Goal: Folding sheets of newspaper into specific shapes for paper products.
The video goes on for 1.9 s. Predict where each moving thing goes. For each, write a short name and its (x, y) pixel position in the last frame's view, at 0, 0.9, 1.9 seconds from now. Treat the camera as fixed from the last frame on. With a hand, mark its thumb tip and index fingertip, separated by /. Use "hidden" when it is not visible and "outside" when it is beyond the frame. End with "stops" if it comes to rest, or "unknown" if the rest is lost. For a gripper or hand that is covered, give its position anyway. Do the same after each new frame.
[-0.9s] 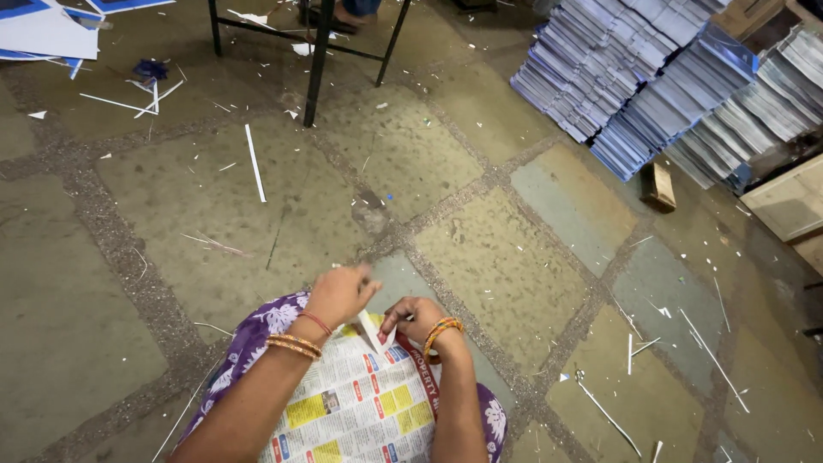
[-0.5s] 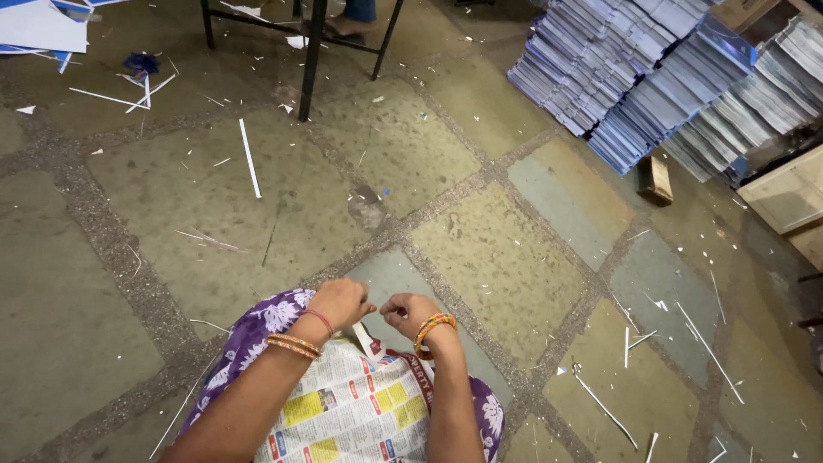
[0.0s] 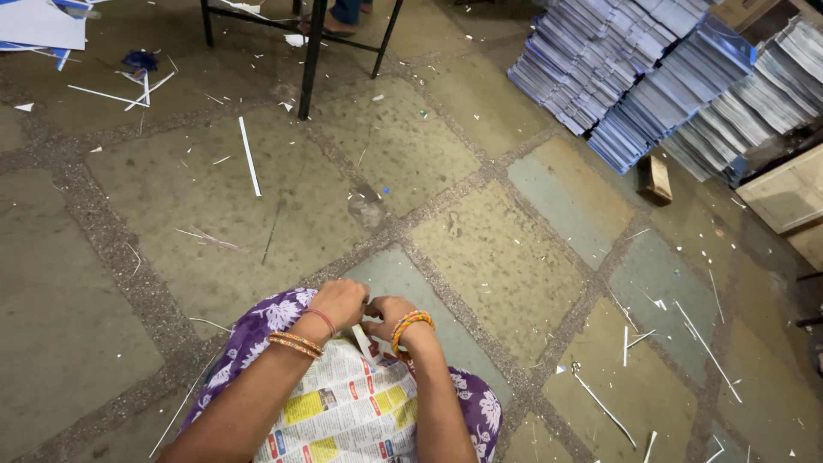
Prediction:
printed newspaper sheet: (345, 404) (346, 394) (356, 376)
left hand: (361, 307)/(360, 303) (361, 250)/(347, 262) (376, 271)/(374, 280)
right hand: (365, 327)/(371, 312) (389, 323)/(390, 321) (432, 304)/(428, 305)

